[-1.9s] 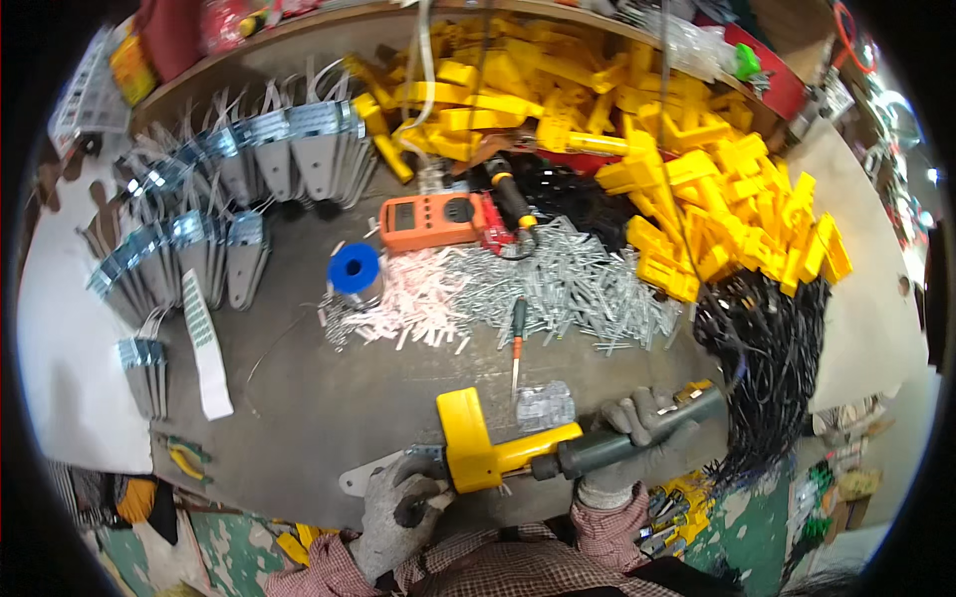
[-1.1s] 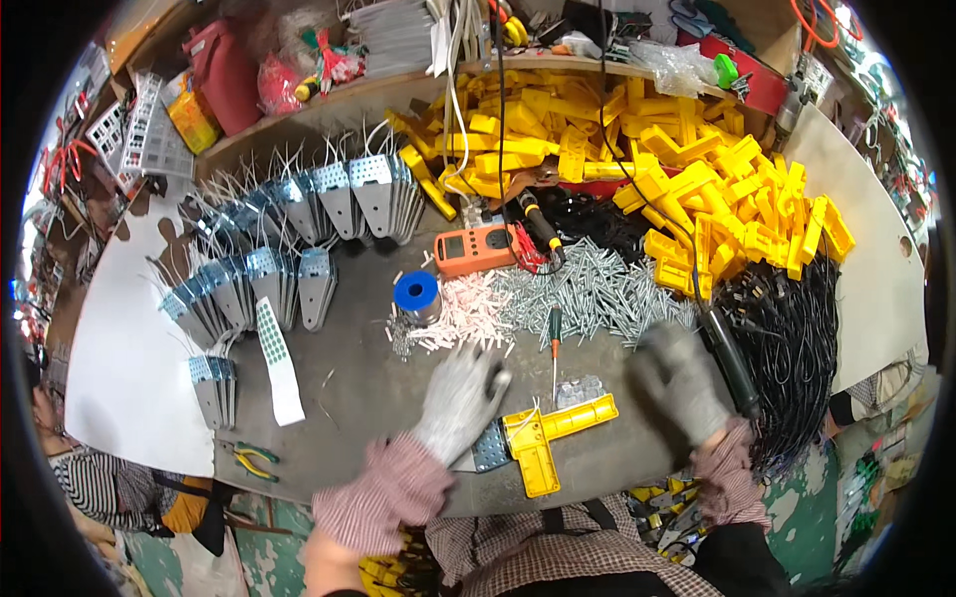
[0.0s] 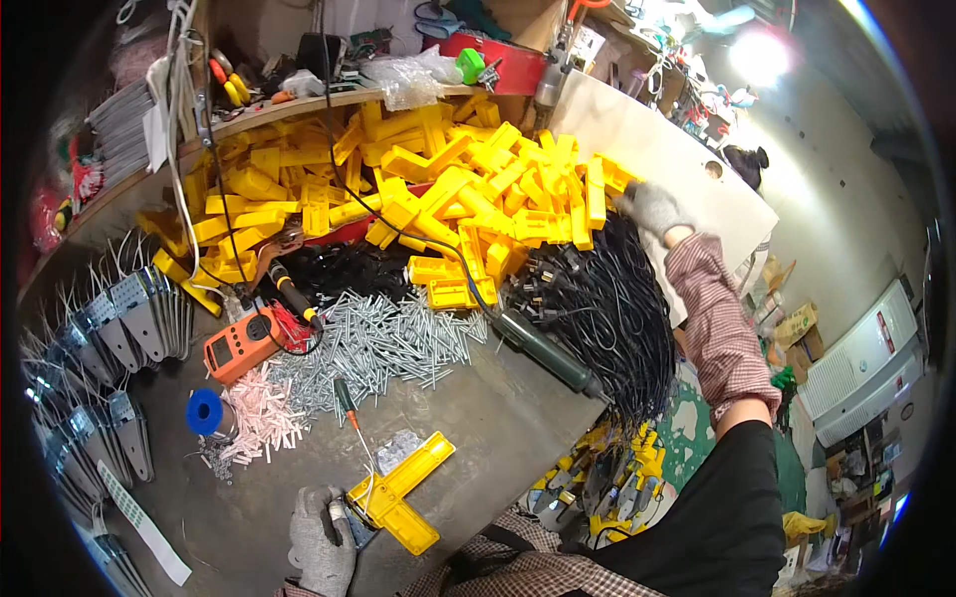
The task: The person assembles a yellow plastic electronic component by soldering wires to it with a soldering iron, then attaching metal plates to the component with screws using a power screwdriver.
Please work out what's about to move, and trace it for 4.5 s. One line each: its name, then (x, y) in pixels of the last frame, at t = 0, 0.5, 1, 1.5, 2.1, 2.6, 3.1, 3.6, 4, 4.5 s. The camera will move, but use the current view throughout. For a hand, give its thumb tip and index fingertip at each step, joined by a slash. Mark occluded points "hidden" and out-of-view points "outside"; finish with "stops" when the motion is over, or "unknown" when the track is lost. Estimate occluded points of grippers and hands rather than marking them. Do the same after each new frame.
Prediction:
yellow plastic housing with metal plate: (382, 500) (389, 496) (392, 495) (387, 525) (378, 530) stops
black power cord: (633, 212) (650, 173) (664, 167) (452, 306) (402, 362) (413, 365) (417, 362) (425, 360) stops
small white insulating sleeve: hidden hidden hidden hidden hidden (331, 473) (327, 479) (344, 463) (358, 479) hidden
left hand: (331, 504)/(333, 500) (340, 505)/(339, 498) (348, 514)/(341, 494) (344, 534)/(338, 519) (322, 531)/(315, 514) (316, 477)/(321, 464) (328, 487)/(325, 470) (227, 465)/(214, 458) (237, 465)/(224, 458) (334, 485)/(332, 467)
right hand: (619, 201)/(629, 202) (660, 164)/(658, 154) (655, 128)/(648, 136) (446, 294)/(441, 281) (305, 459)/(299, 448) (356, 467)/(355, 458) (362, 477)/(360, 464) (354, 457)/(342, 453) (353, 462)/(357, 461) (356, 477)/(353, 480)

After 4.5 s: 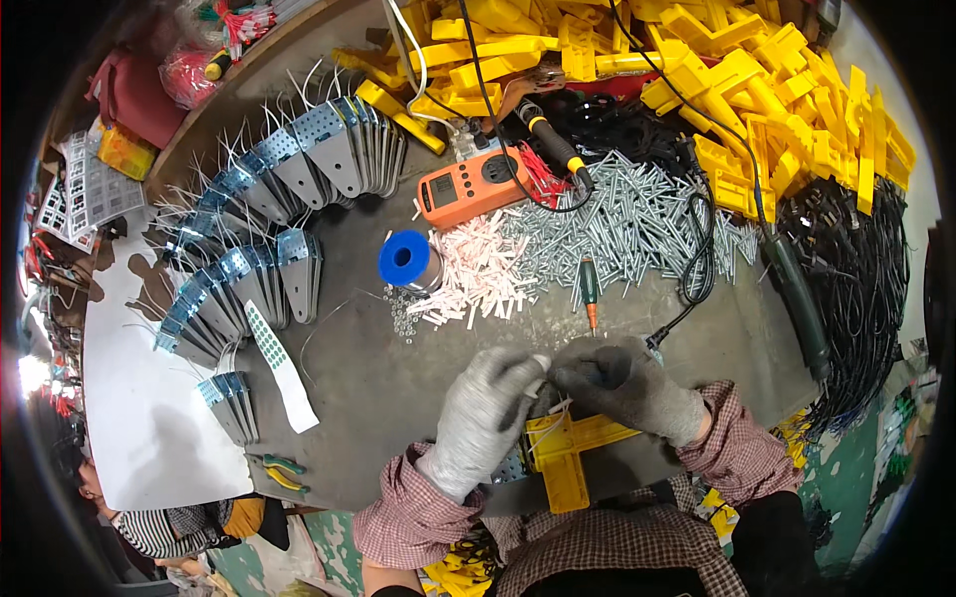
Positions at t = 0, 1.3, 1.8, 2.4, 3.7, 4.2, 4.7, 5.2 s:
black power cord: (698, 266) (692, 266) (718, 262) (693, 271) (698, 270) (693, 277) (698, 282) (691, 280)
small white insulating sleeve: hidden (542, 376) hidden hidden hidden (558, 416) (570, 374) hidden
left hand: (531, 379)/(539, 359) (488, 351)/(484, 336) (471, 364)/(458, 352) (516, 221)/(546, 198) (569, 369)/(559, 333) (566, 465)/(559, 434) (560, 429)/(558, 404) (564, 405)/(555, 368)
right hand: (563, 379)/(556, 379) (570, 368)/(557, 359) (607, 345)/(592, 326) (567, 327)/(560, 354) (579, 333)/(572, 331) (584, 420)/(564, 398) (575, 366)/(578, 371) (579, 370)/(575, 376)

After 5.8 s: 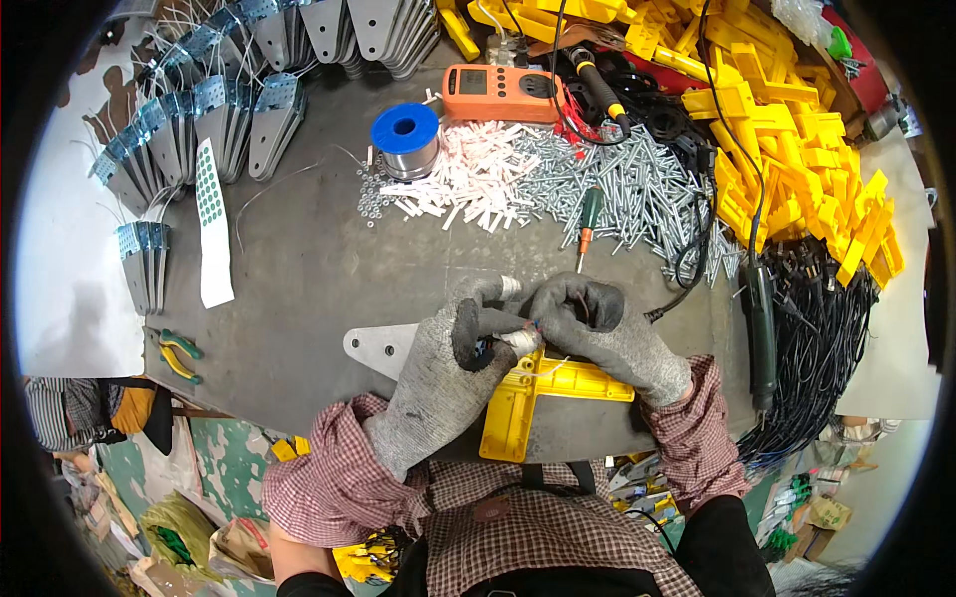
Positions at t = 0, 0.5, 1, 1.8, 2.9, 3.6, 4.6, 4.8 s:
yellow plastic housing with metal plate: (520, 382) (520, 382) (520, 382) (520, 382) (520, 382) (520, 382) (536, 373) (544, 373)
left hand: (525, 340)/(520, 324) (521, 345)/(515, 323) (532, 369)/(542, 336) (532, 355)/(570, 318) (523, 334)/(535, 283) (495, 337)/(508, 301) (517, 404)/(542, 376) (531, 391)/(549, 357)
right hand: (538, 324)/(531, 320) (540, 334)/(535, 322) (550, 341)/(548, 327) (550, 342)/(550, 316) (559, 349)/(542, 312) (548, 317)/(552, 319) (549, 327)/(543, 321) (589, 320)/(570, 294)

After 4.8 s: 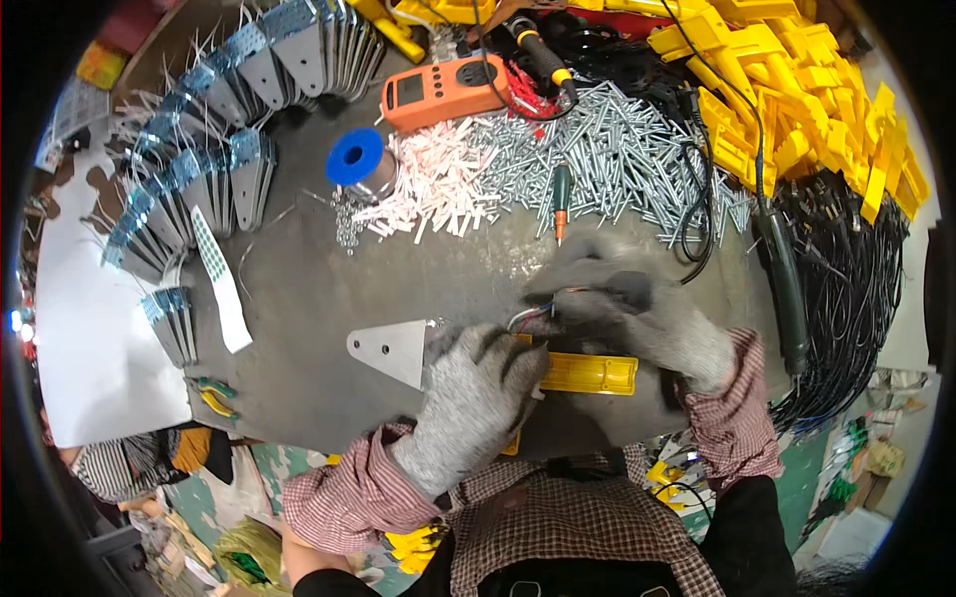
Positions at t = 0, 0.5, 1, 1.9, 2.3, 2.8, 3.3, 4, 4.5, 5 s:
yellow plastic housing with metal plate: (535, 372) (510, 377) (509, 376) (499, 379) stops
black power cord: (695, 224) (675, 218) (669, 224) (668, 229) (660, 225) (672, 224) (666, 228) (636, 282) stops
black and yellow soldering iron: (542, 55) (542, 55) (542, 55) (542, 55) (542, 55) (542, 55) (542, 55) (551, 56) (614, 149) (595, 152)
strand of solder wire: (269, 224) (269, 224) (269, 224) (269, 224) (269, 224) (269, 224) (282, 217) (311, 201) (383, 259) (392, 273)
left hand: (528, 389)/(539, 355) (517, 365)/(505, 330) (519, 371)/(497, 330) (511, 390)/(515, 362) (517, 371)/(503, 334) (520, 370)/(530, 328) (499, 351)/(505, 313) (288, 303)/(280, 248) (456, 298)/(464, 277) (478, 282)/(483, 268)
right hand: (567, 315)/(547, 289) (569, 308)/(561, 299) (540, 341)/(532, 332) (535, 358)/(519, 341) (536, 348)/(528, 342) (541, 360)/(523, 321) (542, 355)/(493, 311) (575, 93)/(561, 53) (625, 99)/(603, 120) (608, 103)/(596, 125)

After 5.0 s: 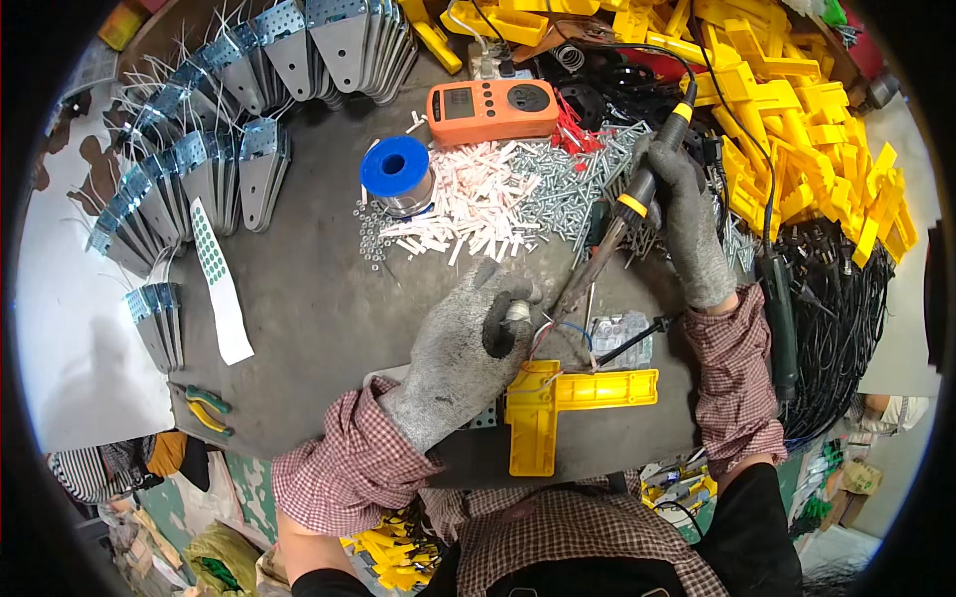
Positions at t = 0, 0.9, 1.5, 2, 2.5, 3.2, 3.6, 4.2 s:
yellow plastic housing with metal plate: (535, 397) (535, 397) (535, 397) (535, 397) (535, 397) (535, 397) (553, 404) (541, 402)
black power cord: (657, 325) (657, 325) (657, 325) (657, 325) (657, 325) (665, 325) (724, 268) (710, 262)
black and yellow soldering iron: (639, 194) (658, 183) (639, 215) (634, 213) (756, 160) (584, 88) stops
strand of solder wire: (418, 293) (418, 297) (421, 323) (414, 325) (287, 273) stops
small white insulating sleeve: (541, 333) (541, 333) (541, 333) (541, 333) hidden hidden (591, 370) (569, 342)
left hand: (514, 309)/(518, 295) (502, 322)/(516, 305) (530, 363)/(537, 317) (495, 370)/(514, 325) (527, 390)/(545, 346) (595, 365)/(595, 335) (575, 384)/(568, 361) (525, 403)/(555, 363)
right hand: (653, 147)/(635, 164) (675, 136)/(652, 149) (652, 160)/(629, 178) (649, 160)/(626, 179) (756, 160)/(742, 147) (631, 213)/(625, 176) (608, 395)/(598, 358) (594, 356)/(585, 366)

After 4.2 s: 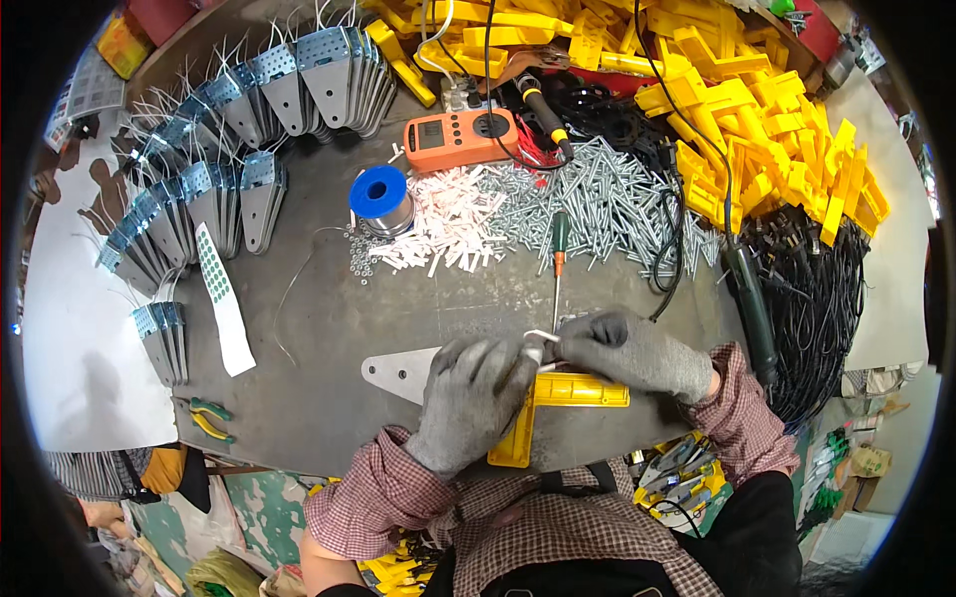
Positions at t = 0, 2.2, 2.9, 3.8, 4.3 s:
yellow plastic housing with metal plate: (520, 394) (511, 359) (491, 393) (512, 369) (522, 375)
black power cord: (666, 254) (671, 253) (671, 253) (659, 272) (676, 263)
small green and orange screwdriver: (559, 254) (581, 355) hidden (593, 218) (593, 218)
small white insulating sleeve: (541, 336) (520, 309) hidden hidden hidden
left hand: (507, 399)/(530, 358) (529, 423)/(529, 387) (633, 318)/(619, 194) (502, 401)/(511, 372) (525, 400)/(539, 359)
right hand: (565, 348)/(560, 360) (533, 367)/(543, 348) (522, 365)/(505, 313) (632, 356)/(616, 331) (563, 368)/(539, 346)

